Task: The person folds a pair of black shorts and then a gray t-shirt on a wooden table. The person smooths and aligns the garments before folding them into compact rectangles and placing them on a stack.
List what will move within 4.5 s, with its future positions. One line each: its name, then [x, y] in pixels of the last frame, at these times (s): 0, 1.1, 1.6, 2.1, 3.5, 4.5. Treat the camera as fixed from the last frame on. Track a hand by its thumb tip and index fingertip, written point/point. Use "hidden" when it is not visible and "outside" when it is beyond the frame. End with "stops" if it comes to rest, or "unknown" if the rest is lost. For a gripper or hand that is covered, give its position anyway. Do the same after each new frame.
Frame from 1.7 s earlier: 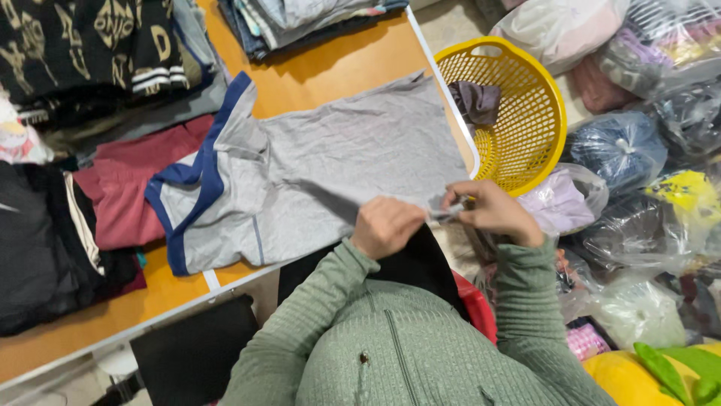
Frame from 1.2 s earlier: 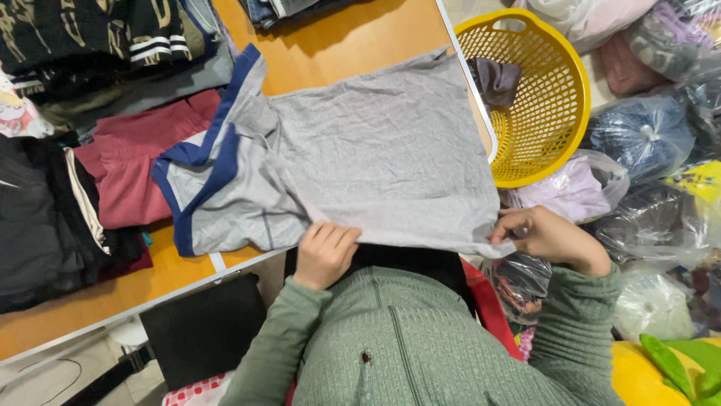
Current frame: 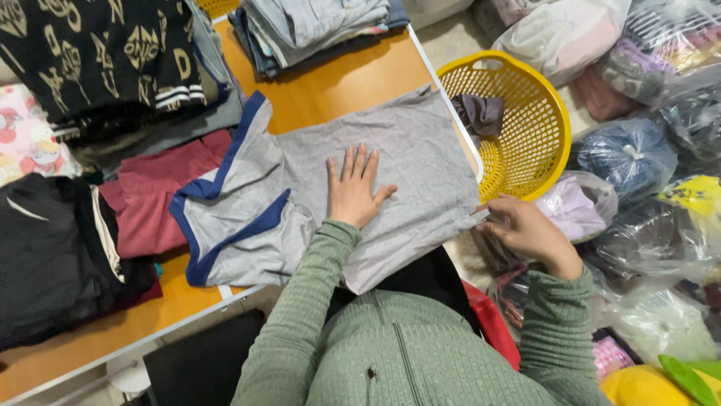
gray t-shirt with blue trim: [321, 192] [329, 179] [336, 182] [319, 188] [320, 190] [310, 209]
left hand: [394, 187]/[372, 149] [391, 228]/[382, 216] [363, 156]/[351, 131] [403, 195]/[395, 160] [413, 178]/[411, 164] [401, 186]/[397, 179]
right hand: [480, 229]/[480, 212] [494, 170]/[493, 168] [454, 113]/[459, 113] [431, 130]/[444, 124] [422, 131]/[424, 105] [420, 176]/[429, 177]

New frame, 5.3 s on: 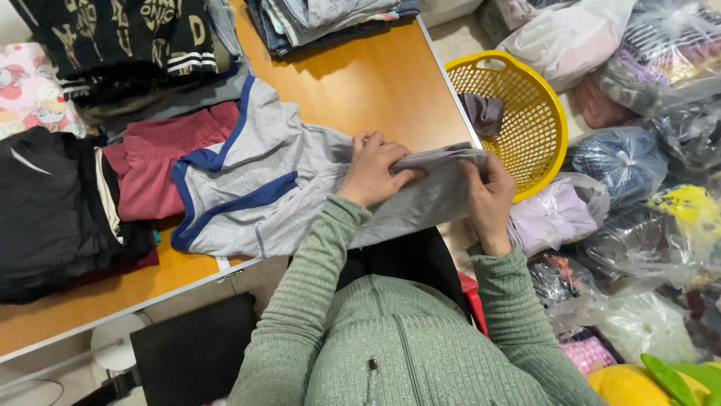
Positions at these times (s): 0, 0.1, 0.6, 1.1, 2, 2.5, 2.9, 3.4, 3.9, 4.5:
gray t-shirt with blue trim: [321, 186] [322, 188] [350, 173] [364, 175] [348, 174] [352, 174] [343, 181] [341, 188] [364, 180] [369, 179]
left hand: [419, 175]/[412, 157] [417, 169]/[409, 153] [316, 180]/[301, 163] [235, 142]/[231, 137] [321, 174]/[300, 149] [336, 198]/[317, 169] [328, 198]/[317, 172] [245, 227]/[222, 199] [274, 235]/[256, 227] [258, 202]/[252, 192]
right hand: [465, 162]/[463, 159] [473, 156]/[473, 156] [485, 113]/[492, 111] [494, 122]/[505, 129] [341, 115]/[346, 107] [270, 116]/[271, 94] [292, 100]/[280, 87] [376, 166]/[364, 158] [409, 173]/[419, 170] [412, 143]/[414, 127]

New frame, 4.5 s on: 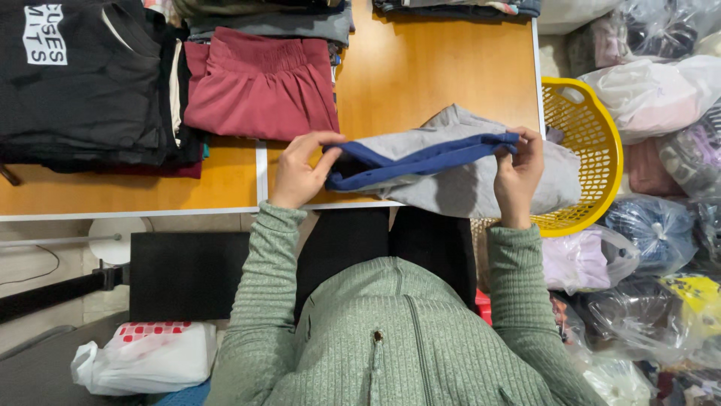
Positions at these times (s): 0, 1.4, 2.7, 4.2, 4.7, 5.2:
gray t-shirt with blue trim: [451, 167] [465, 168] [445, 174] [438, 174] [446, 181] [445, 178]
left hand: [337, 150]/[336, 138] [357, 195]/[366, 176] [427, 166]/[426, 129] [425, 165]/[411, 126] [394, 121]/[376, 57] [366, 100]/[384, 99]
right hand: [500, 146]/[511, 132] [505, 128]/[518, 103] [481, 165]/[506, 144] [393, 78]/[405, 65] [420, 100]/[421, 88] [435, 131]/[425, 109]

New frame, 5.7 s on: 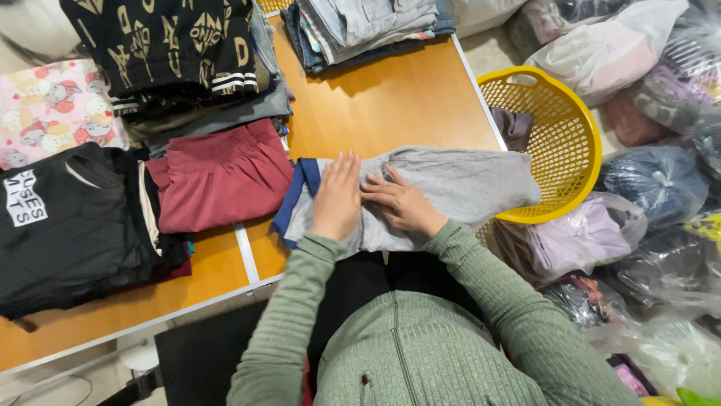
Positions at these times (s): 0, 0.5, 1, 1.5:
left hand: [358, 189]/[356, 157] [378, 183]/[370, 153] [375, 179]/[366, 149] [343, 175]/[321, 151]
right hand: [382, 208]/[365, 195] [393, 157]/[397, 148] [380, 182]/[383, 156] [377, 186]/[383, 158]

